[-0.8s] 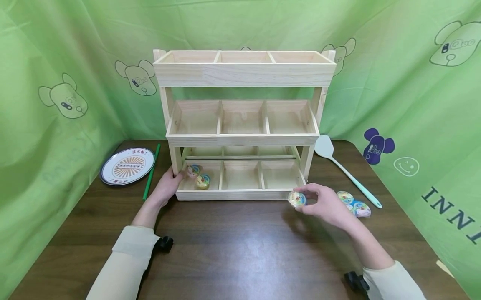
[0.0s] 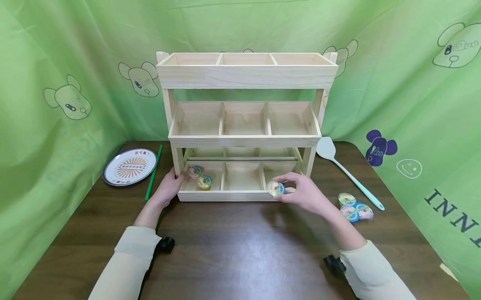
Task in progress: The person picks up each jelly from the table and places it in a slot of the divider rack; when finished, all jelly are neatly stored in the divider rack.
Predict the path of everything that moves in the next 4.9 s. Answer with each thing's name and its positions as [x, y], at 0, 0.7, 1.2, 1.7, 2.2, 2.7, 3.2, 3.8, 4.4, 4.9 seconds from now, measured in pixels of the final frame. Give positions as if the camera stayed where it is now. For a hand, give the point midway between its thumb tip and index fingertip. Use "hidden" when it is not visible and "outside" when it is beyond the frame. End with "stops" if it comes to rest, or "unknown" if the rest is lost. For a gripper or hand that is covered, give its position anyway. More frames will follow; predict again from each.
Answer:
yellow jelly cup: [276, 188] [265, 180] [256, 177] [248, 173] [239, 173] [235, 173] stops
right hand: [278, 190] [267, 181] [257, 178] [248, 175] [240, 175] [235, 177] [233, 173] [234, 173] [243, 171] [256, 172]

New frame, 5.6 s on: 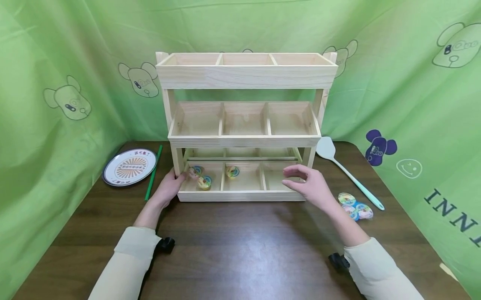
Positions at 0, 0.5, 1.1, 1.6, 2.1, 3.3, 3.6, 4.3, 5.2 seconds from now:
yellow jelly cup: [346, 199] [346, 199] [346, 199] [346, 199] [337, 198] [328, 188] [321, 186] [304, 184] [285, 181]
right hand: [287, 178] [309, 180] [334, 183] [342, 190] [336, 196] [329, 189] [323, 187] [306, 186] [286, 182]

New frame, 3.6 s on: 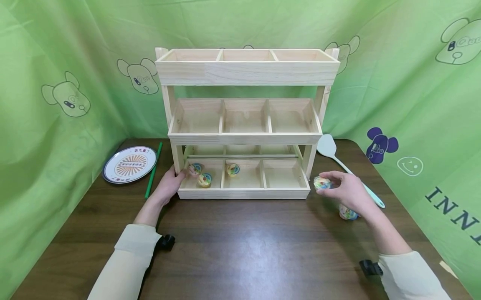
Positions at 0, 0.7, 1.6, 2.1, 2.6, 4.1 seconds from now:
yellow jelly cup: [322, 183] [305, 182] [286, 179] [275, 175] [262, 174] [244, 178]
right hand: [324, 184] [307, 183] [287, 180] [275, 177] [263, 176] [245, 180]

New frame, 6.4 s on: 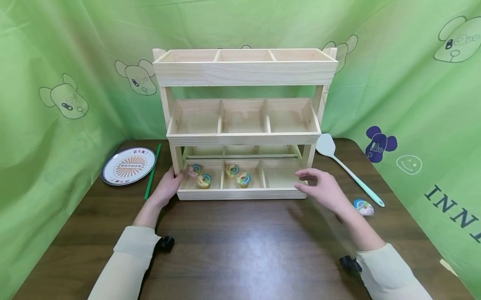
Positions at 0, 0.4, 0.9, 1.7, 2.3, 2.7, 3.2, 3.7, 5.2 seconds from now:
pink jelly cup: [348, 210] [348, 210] [348, 210] [338, 210] [333, 208] [330, 205] [324, 193] [315, 189] [285, 172]
right hand: [301, 180] [328, 188] [344, 197] [339, 205] [335, 211] [332, 207] [327, 193] [316, 188] [286, 174]

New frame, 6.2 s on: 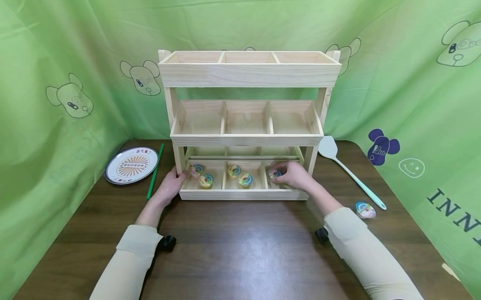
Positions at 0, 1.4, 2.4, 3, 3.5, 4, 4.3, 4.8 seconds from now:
pink jelly cup: [366, 211] [366, 211] [366, 211] [366, 211] [366, 211] [366, 211] [366, 210] [355, 208]
right hand: [275, 179] [273, 172] [296, 173] [327, 184] [351, 196] [365, 202] [367, 207] [357, 208]

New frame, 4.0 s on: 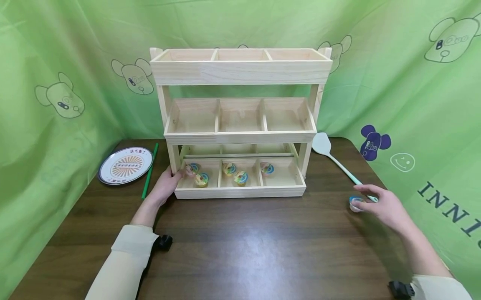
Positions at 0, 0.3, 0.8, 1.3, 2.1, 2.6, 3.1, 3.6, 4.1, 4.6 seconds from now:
pink jelly cup: [357, 203] [358, 203] [348, 201] [334, 193] [311, 182] [296, 176] [286, 174] [280, 174] stops
right hand: [358, 196] [360, 201] [351, 202] [335, 193] [313, 181] [299, 177] [288, 176] [282, 177] stops

